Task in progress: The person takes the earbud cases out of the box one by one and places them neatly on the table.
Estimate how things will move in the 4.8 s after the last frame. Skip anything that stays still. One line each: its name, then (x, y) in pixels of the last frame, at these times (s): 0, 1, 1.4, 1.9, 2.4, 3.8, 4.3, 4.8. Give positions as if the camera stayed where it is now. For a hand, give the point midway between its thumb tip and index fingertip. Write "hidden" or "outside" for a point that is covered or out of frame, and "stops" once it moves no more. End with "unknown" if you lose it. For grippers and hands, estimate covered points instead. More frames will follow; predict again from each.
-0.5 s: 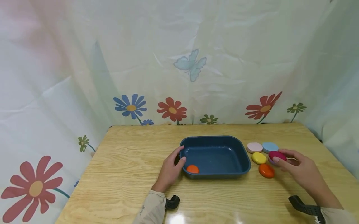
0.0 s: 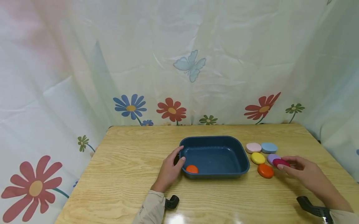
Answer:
magenta earbud case: (281, 164) (280, 170) stops
right hand: (288, 161) (286, 167) (291, 158) (268, 150) (247, 142) (205, 155) (201, 164) (199, 166)

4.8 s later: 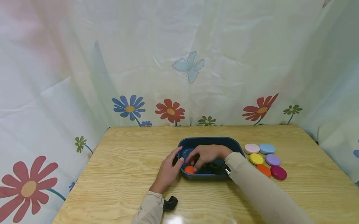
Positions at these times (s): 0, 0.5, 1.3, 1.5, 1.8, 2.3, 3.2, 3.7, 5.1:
orange earbud case: (190, 170) (190, 170) (192, 169) (192, 169) (193, 162) (199, 151) (232, 149) (253, 149) (285, 153)
right hand: (197, 167) (197, 170) (199, 167) (199, 165) (198, 159) (204, 149) (238, 148) (260, 148) (291, 150)

